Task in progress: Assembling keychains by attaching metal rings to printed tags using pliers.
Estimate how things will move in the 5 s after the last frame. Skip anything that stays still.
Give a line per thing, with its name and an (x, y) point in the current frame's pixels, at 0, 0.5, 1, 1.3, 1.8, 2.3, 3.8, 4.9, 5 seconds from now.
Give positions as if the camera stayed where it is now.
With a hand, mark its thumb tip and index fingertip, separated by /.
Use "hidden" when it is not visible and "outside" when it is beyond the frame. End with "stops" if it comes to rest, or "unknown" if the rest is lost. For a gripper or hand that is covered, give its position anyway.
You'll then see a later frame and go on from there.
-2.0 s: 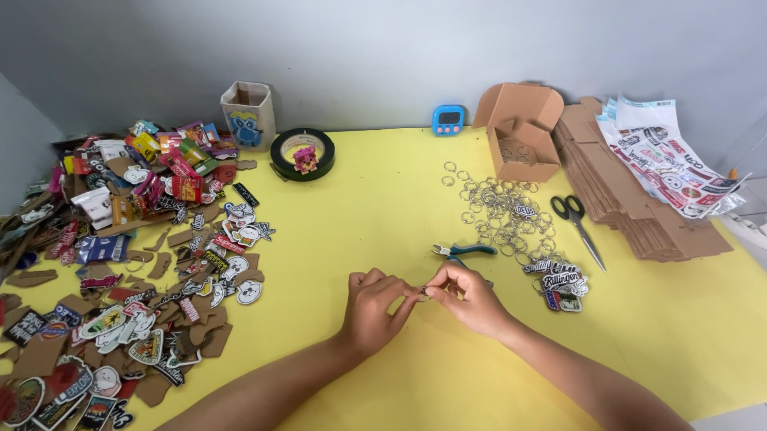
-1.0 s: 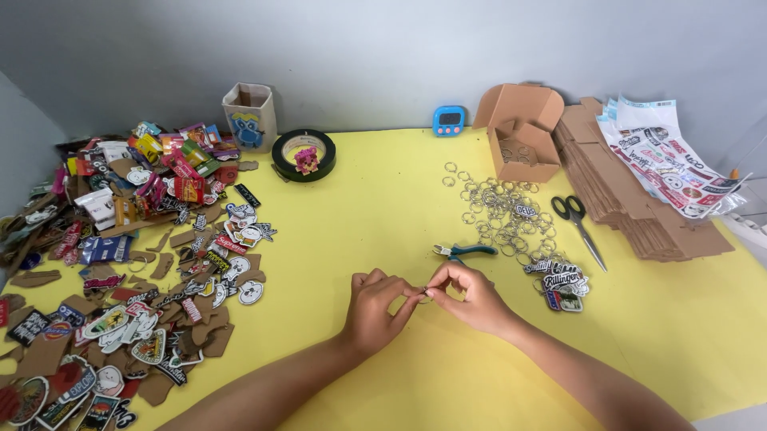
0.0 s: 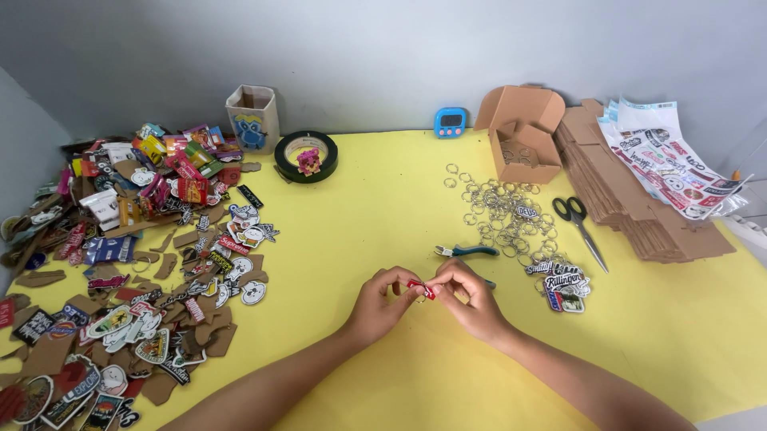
teal-handled pliers: (460, 254) (460, 254) (462, 240) (491, 234) (442, 306) (442, 308) (443, 307) stops
red printed tag with metal key ring: (423, 291) (423, 295) (423, 297) (425, 302) (425, 324) (425, 326) (425, 323) (425, 308) (425, 309)
left hand: (424, 289)/(421, 284) (424, 295)/(422, 291) (423, 296)/(422, 292) (424, 302)/(425, 298) (426, 322)/(425, 321) (427, 327)/(424, 323) (428, 323)/(425, 322) (421, 309)/(418, 305) (422, 309)/(417, 306)
right hand: (433, 286)/(429, 287) (452, 277)/(457, 242) (459, 255)/(462, 237) (505, 231)/(467, 233) (441, 305)/(432, 291) (443, 307)/(434, 293) (442, 304)/(435, 293) stops

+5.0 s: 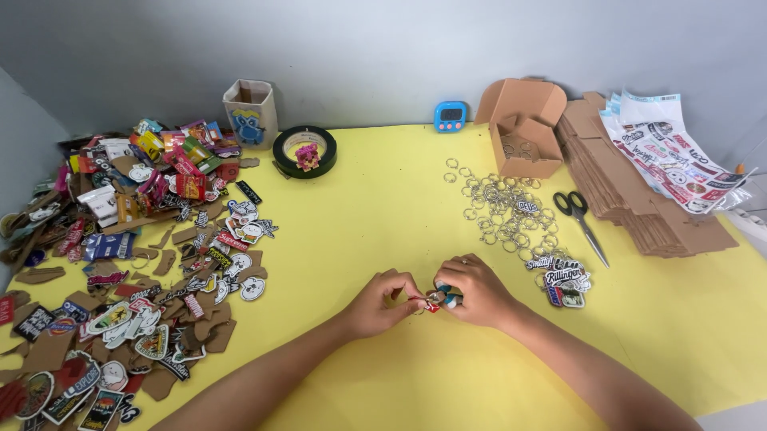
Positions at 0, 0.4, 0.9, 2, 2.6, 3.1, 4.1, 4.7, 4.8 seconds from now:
teal-handled pliers: (443, 297) (443, 297) (443, 297) (443, 294) (443, 295) (447, 277) (429, 309) stops
red printed tag with metal key ring: (425, 304) (427, 304) (427, 305) (425, 303) (425, 303) (416, 288) (417, 280) (429, 298) (430, 299)
left hand: (422, 305)/(417, 302) (422, 306)/(419, 303) (423, 304)/(419, 302) (422, 301)/(419, 299) (422, 301)/(419, 299) (414, 288)/(412, 287) (412, 278)/(408, 281) (426, 307)/(424, 300) (429, 307)/(427, 300)
right hand: (439, 298)/(441, 290) (439, 298)/(441, 291) (440, 302)/(441, 293) (437, 300)/(437, 292) (439, 299)/(442, 296) (430, 290)/(434, 251) (431, 288)/(429, 289) (436, 273)/(437, 263) (436, 272)/(439, 263)

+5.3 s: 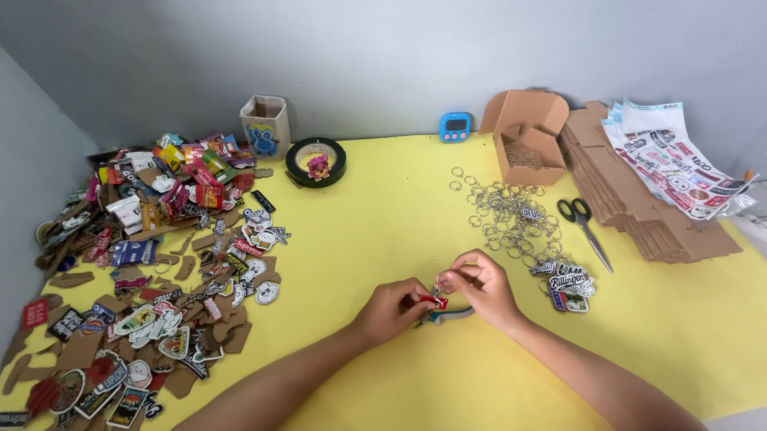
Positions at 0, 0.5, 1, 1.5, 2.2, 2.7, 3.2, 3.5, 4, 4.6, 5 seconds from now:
red printed tag with metal key ring: (434, 300) (508, 275) (566, 286) (553, 292) stops
white tag with black lettering: hidden hidden hidden hidden hidden hidden hidden hidden hidden (344, 279) (363, 280)
left hand: (431, 309)/(428, 302) (428, 303)/(430, 293) (428, 305)/(434, 295) (358, 268)/(359, 246) (232, 225)/(226, 212) (217, 218)/(217, 219) (233, 215)/(228, 218) (242, 184)/(240, 186) (228, 166)/(225, 167) (350, 272)/(337, 273) (366, 277)/(363, 273)
right hand: (446, 275)/(449, 268) (514, 255)/(512, 247) (562, 262)/(559, 259) (493, 328)/(492, 327) (453, 358)/(451, 358) (454, 353)/(452, 357) (453, 354)/(451, 356) (455, 355)/(451, 356) (454, 353)/(452, 355) (454, 357)/(451, 357) (472, 305)/(468, 303)

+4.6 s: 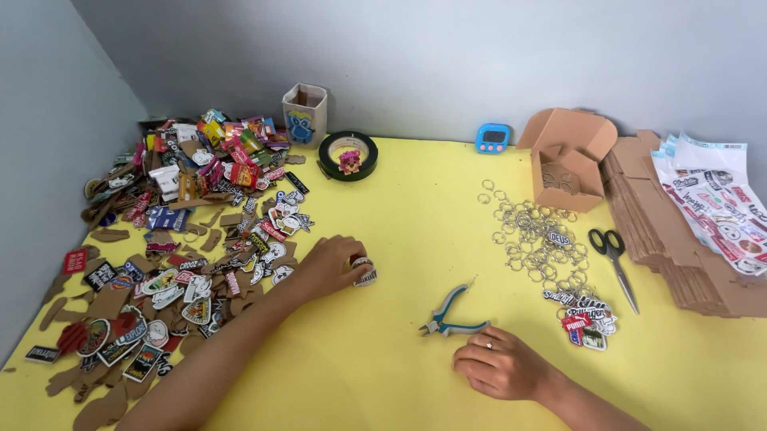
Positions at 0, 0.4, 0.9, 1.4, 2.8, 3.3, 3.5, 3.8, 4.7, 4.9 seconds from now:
white tag with black lettering: (363, 272) (381, 276) (397, 283) (405, 286) (407, 295) (413, 301) stops
left hand: (370, 266)/(358, 265) (386, 274)/(382, 270) (398, 280)/(398, 266) (401, 282)/(404, 272) (404, 285)/(402, 291) (412, 300)/(406, 292) stops
right hand: (462, 368)/(460, 368) (488, 319)/(484, 317) (490, 295)/(478, 284) (492, 285)/(493, 283) (451, 325)/(440, 309) (433, 287)/(424, 279) (420, 294)/(425, 294) (421, 298)/(429, 302) stops

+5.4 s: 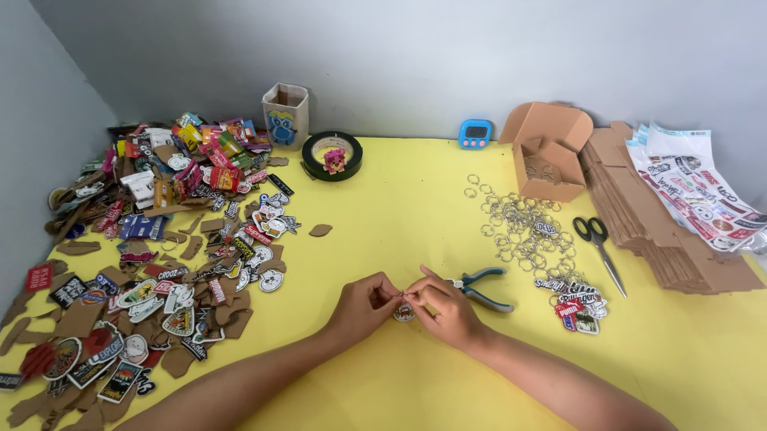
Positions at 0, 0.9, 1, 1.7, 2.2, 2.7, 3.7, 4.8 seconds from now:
left hand: (401, 303)/(395, 299) (402, 296)/(400, 294) (400, 293)/(398, 290) (403, 297)/(400, 293) (402, 297)/(397, 293) (402, 300)/(397, 293) (403, 303)/(388, 283) (404, 303)/(388, 284)
right hand: (409, 298)/(422, 307) (414, 290)/(417, 282) (412, 299)/(415, 292) (414, 294)/(414, 294) (412, 296)/(412, 297) (411, 297)/(409, 295) (408, 299)/(409, 297) (417, 290)/(416, 290)

